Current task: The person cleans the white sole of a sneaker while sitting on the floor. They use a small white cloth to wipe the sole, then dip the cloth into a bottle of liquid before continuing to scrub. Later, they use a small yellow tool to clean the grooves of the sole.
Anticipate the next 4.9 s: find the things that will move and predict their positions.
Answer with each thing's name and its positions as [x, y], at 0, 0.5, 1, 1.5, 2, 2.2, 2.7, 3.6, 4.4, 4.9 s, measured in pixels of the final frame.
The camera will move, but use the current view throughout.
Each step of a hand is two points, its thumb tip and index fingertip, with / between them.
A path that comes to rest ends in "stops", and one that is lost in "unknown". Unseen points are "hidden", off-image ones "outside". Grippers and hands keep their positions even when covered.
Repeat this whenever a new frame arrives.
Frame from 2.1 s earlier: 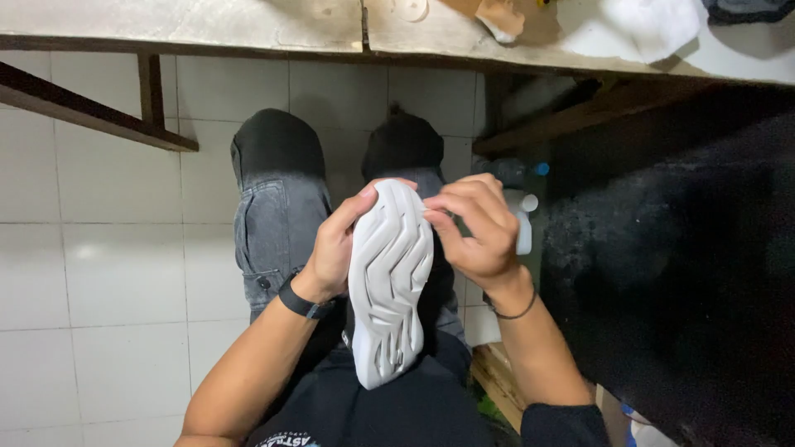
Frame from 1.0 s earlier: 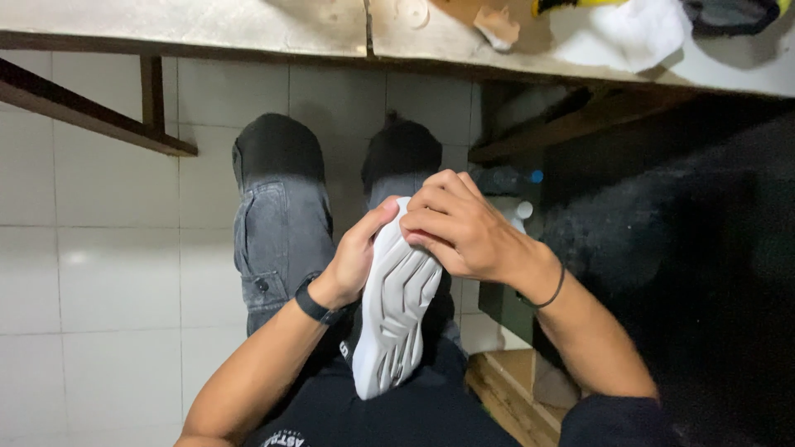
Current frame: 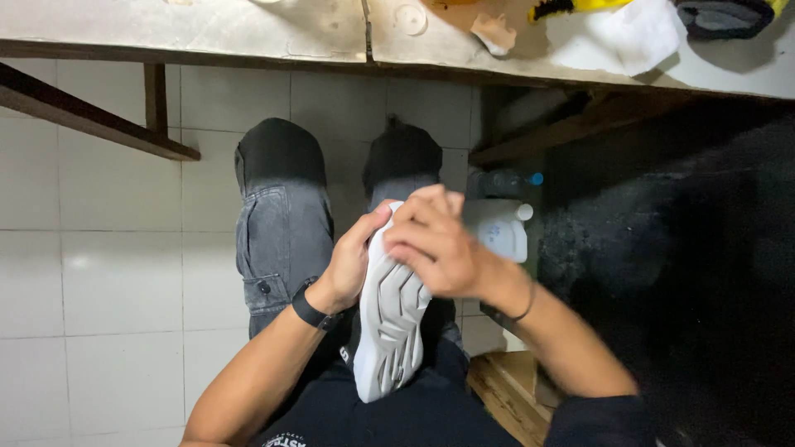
black sneaker with white sole: [395, 302] [392, 300] [393, 302] [402, 308] [398, 299] [395, 301] [393, 300] [398, 294] [390, 286] [391, 288]
small white cloth wad: hidden hidden hidden hidden [409, 231] [399, 244] [382, 225] hidden [374, 243] hidden
left hand: [389, 212]/[417, 216] [384, 204]/[411, 218] [390, 203]/[415, 219] [416, 215]/[437, 233] [396, 212]/[430, 205] [390, 209]/[420, 202] [390, 197]/[419, 198] [399, 195]/[415, 215] [391, 188]/[398, 210] [395, 192]/[401, 207]
right hand: [387, 249]/[388, 248] [395, 236]/[394, 229] [404, 229]/[395, 231] [409, 192]/[412, 189] [413, 226]/[413, 224] [400, 243]/[396, 236] [387, 221]/[389, 225] [409, 206]/[410, 209] [376, 245]/[380, 248] [393, 198]/[393, 208]

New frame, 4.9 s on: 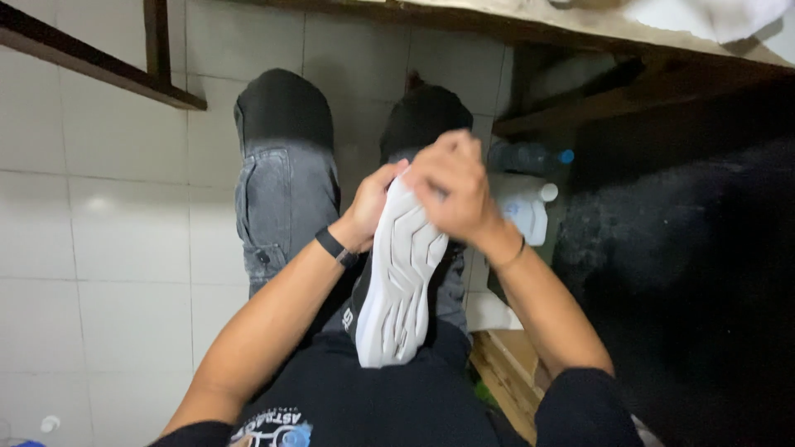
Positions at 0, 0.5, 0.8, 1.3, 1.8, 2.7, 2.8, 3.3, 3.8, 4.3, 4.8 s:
black sneaker with white sole: [397, 268] [393, 266] [393, 269] [390, 272] [396, 265] [394, 270] [397, 268] [396, 266] [396, 263] [372, 263] [371, 267]
small white cloth wad: hidden hidden hidden hidden hidden hidden hidden hidden hidden [383, 285] [367, 292]
left hand: [409, 163]/[415, 181] [409, 161]/[409, 187] [405, 165]/[407, 190] [402, 164]/[402, 186] [401, 165]/[414, 183] [380, 159]/[416, 181] [384, 151]/[426, 171] [392, 156]/[426, 177] [415, 167]/[429, 183] [358, 174]/[394, 168] [346, 184]/[373, 178]
right hand: [407, 173]/[406, 184] [392, 232]/[385, 237] [384, 248]/[378, 256] [380, 237]/[378, 237] [386, 217]/[382, 215] [369, 251]/[367, 249] [385, 222]/[377, 220] [391, 211]/[389, 212] [392, 272]/[389, 274] [388, 286]/[387, 285] [373, 285]/[374, 290]

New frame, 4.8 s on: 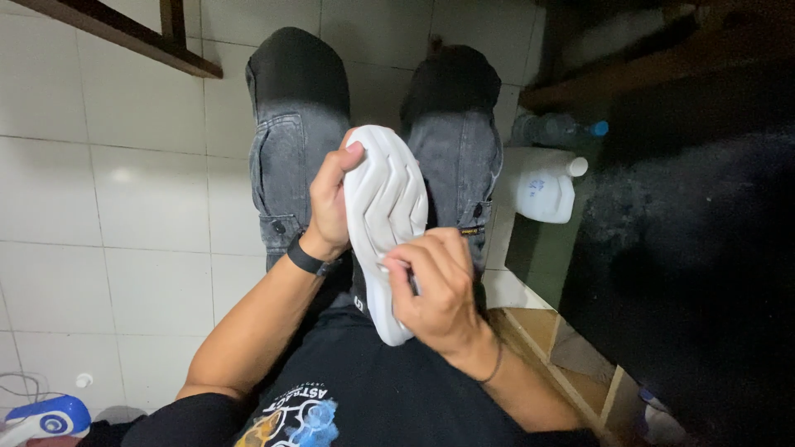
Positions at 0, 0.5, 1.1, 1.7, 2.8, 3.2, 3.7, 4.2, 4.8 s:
black sneaker with white sole: [386, 236] [381, 228] [380, 230] [378, 228] [404, 229] [399, 225] [392, 232] [363, 221] [347, 200]
small white cloth wad: [381, 262] [396, 264] [412, 267] hidden hidden hidden hidden hidden [487, 136]
left hand: [361, 147]/[389, 141] [353, 143]/[381, 136] [348, 148]/[384, 127] [345, 140]/[375, 117] [393, 139]/[397, 146] [390, 142]/[395, 152] [373, 139]/[391, 144] [315, 128]/[348, 121] [237, 255]/[233, 211]
right hand: [388, 255]/[388, 260] [401, 268]/[401, 271] [417, 268]/[418, 268] [391, 285]/[389, 286] [394, 260]/[388, 249] [379, 231]/[378, 231] [369, 247]/[369, 252] [382, 285]/[381, 283] [509, 136]/[491, 129]

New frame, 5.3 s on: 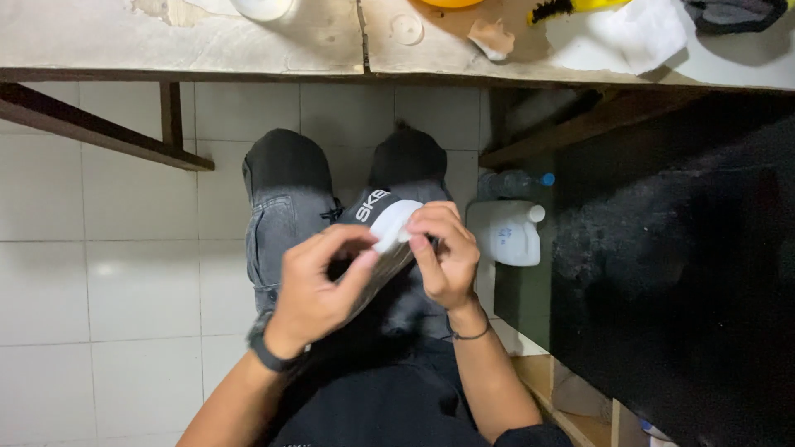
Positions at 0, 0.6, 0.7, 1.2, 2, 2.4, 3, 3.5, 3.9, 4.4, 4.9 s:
black sneaker with white sole: [373, 255] [370, 272] stops
small white cloth wad: [402, 235] [401, 241] [403, 241] [400, 236] [396, 240] [393, 235] [406, 227] [454, 126] [456, 40] stops
small white cloth wad: [492, 40] [492, 40] [492, 40] [492, 40] [492, 40] [492, 40] [492, 40] [492, 40] [477, 82] [460, 132] [393, 222]
left hand: [375, 252]/[378, 244] [392, 240]/[388, 230] [390, 238]/[371, 228] [394, 239]/[393, 236] [357, 231]/[372, 231] [381, 237]/[365, 227] [402, 226]/[406, 217] [422, 175]/[423, 158] [419, 176]/[427, 168] [427, 185]/[425, 164] [384, 237]/[380, 221]
right hand: [410, 235]/[407, 231] [412, 240]/[420, 212] [412, 239]/[423, 215] [410, 246]/[426, 217] [400, 249]/[410, 245] [397, 249]/[399, 251] [415, 232]/[412, 221] [479, 125]/[482, 113] [509, 31]/[502, 35] [484, 146]/[477, 153] [393, 241]/[390, 244]

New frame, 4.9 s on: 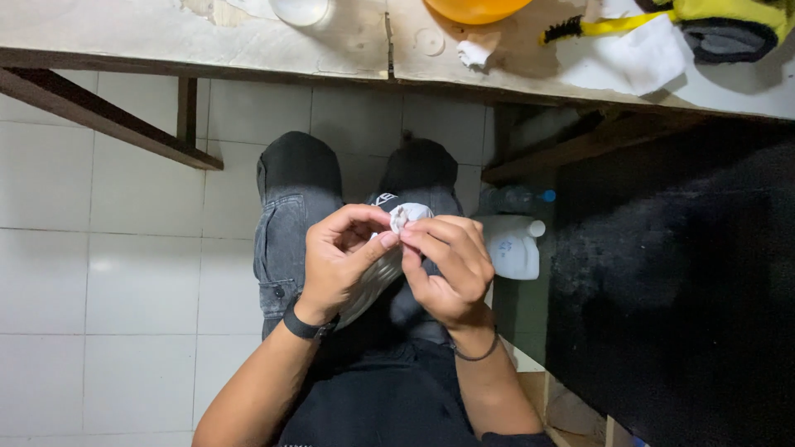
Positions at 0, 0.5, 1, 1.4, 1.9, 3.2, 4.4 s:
small white cloth wad: [402, 220] [400, 230] [401, 234] [406, 231] [400, 237] outside [446, 165]
clear plastic bottle: [299, 10] [299, 10] [299, 10] [299, 10] [299, 10] outside [398, 192]
left hand: [394, 233]/[390, 218] [394, 234]/[396, 237] [393, 234]/[391, 225] [401, 241]/[395, 215] [396, 240]/[389, 205] outside [407, 252]/[383, 165]
right hand: [403, 236]/[401, 238] [394, 236]/[406, 226] [406, 235]/[409, 227] [411, 231]/[412, 221] [407, 237]/[404, 219] outside [440, 169]/[418, 167]

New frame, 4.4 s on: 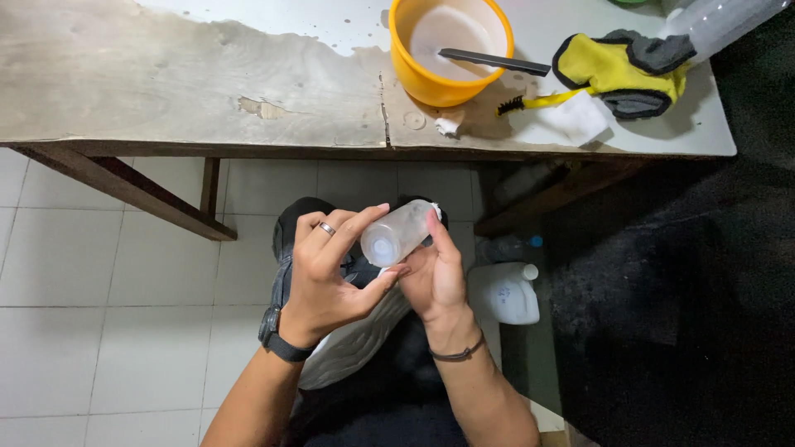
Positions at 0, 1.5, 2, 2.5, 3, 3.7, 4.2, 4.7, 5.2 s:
black sneaker with white sole: [354, 338] [355, 325] [362, 313] [375, 318] [377, 318] [382, 309] [379, 308] [378, 312] [378, 314]
small white cloth wad: [436, 211] hidden [414, 242] hidden hidden [429, 253] [415, 236] [402, 235] hidden
clear plastic bottle: [397, 233] hidden [343, 125] stops
left hand: [408, 267]/[386, 202] [413, 277]/[410, 252] [393, 239]/[404, 231] [407, 246]/[419, 246] [408, 248]/[420, 249] [390, 234]/[418, 233] [369, 219]/[421, 237] [372, 219]/[411, 251] [371, 221]/[410, 249]

